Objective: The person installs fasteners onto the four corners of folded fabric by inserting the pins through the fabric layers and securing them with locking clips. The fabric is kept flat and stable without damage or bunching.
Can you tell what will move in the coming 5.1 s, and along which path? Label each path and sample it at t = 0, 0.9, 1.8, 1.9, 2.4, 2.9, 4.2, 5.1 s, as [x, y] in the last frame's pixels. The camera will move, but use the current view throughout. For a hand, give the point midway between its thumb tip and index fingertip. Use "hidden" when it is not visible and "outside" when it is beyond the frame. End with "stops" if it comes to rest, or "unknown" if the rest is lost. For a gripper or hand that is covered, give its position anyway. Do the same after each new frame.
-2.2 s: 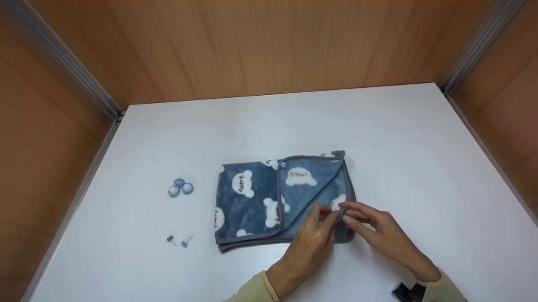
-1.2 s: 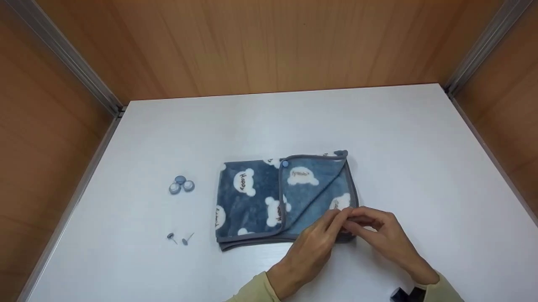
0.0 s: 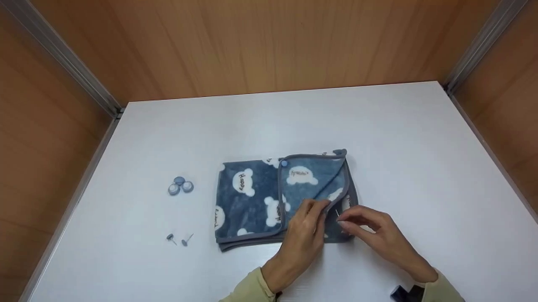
left hand: [323, 208] [332, 217] [318, 219] [312, 218] [281, 209] [238, 202] [175, 230] [168, 192]

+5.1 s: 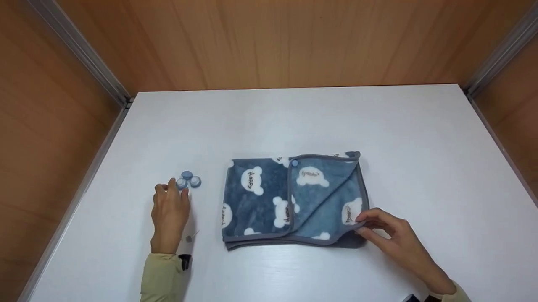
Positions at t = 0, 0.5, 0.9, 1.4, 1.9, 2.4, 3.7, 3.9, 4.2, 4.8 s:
round blue locking clip: [182, 183] [188, 187] [190, 188] [192, 190] [192, 191] [209, 185] [279, 200] [287, 201] [298, 205] [320, 214]
left hand: [176, 187] [181, 189] [182, 188] [186, 193] [187, 194] [207, 183] [282, 195] [290, 195] [304, 197] [329, 211]

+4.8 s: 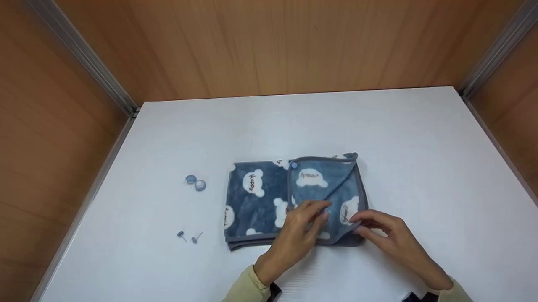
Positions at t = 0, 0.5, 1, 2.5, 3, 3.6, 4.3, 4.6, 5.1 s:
round blue locking clip: [317, 211] [335, 218] [342, 225] [319, 180] [301, 167] hidden hidden hidden hidden
left hand: [327, 209] [336, 215] [343, 223] [309, 205] [295, 196] [288, 204] [293, 200] stops
right hand: [351, 225] [349, 227] [347, 231] [326, 184] [307, 169] [300, 168] [332, 190] [356, 207] [356, 219]

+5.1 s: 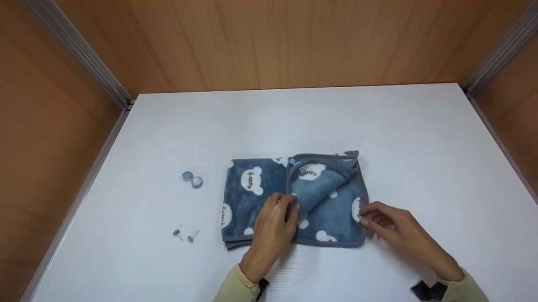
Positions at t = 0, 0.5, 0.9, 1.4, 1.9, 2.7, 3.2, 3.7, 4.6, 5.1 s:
blue-headed fastener pin: [192, 237] [192, 237] [192, 237] hidden hidden [204, 223] [239, 212] [282, 218] [328, 221] [354, 223]
left hand: [294, 202] [282, 199] [249, 199] [212, 209] [192, 233] [203, 224] [240, 207] [289, 214] [337, 223] [348, 223]

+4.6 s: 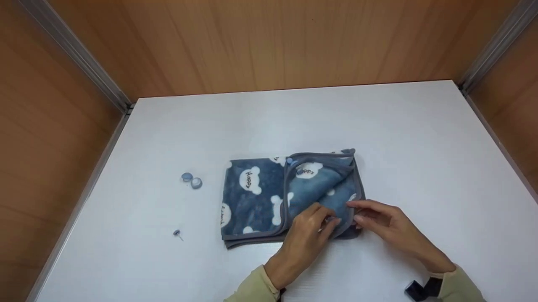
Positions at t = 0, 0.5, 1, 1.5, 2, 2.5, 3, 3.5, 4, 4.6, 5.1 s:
blue-headed fastener pin: [325, 217] [350, 218] [351, 218] [351, 220] [351, 218] [352, 221] [350, 222] [348, 223] [349, 221] hidden hidden
left hand: [333, 219] [345, 219] [347, 218] [346, 219] [335, 215] [334, 211] [332, 208] [336, 210] [338, 213] [343, 221] [285, 216]
right hand: [351, 213] [350, 216] [349, 220] [350, 220] [352, 219] [352, 223] [352, 222] [350, 224] [347, 215] [351, 219] [352, 220]

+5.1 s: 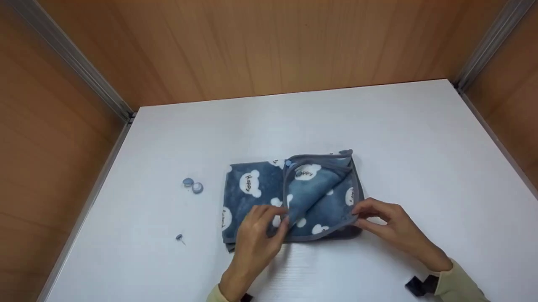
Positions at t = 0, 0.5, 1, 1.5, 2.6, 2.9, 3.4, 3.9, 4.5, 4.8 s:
round blue locking clip: [198, 188] [198, 188] [198, 188] [198, 188] [199, 191] [198, 194] [236, 188] [296, 203] [321, 207] [333, 209]
left hand: [284, 217] [227, 214] [200, 194] [195, 185] [198, 194] [196, 193] [236, 188] [300, 202] [326, 204] [334, 208]

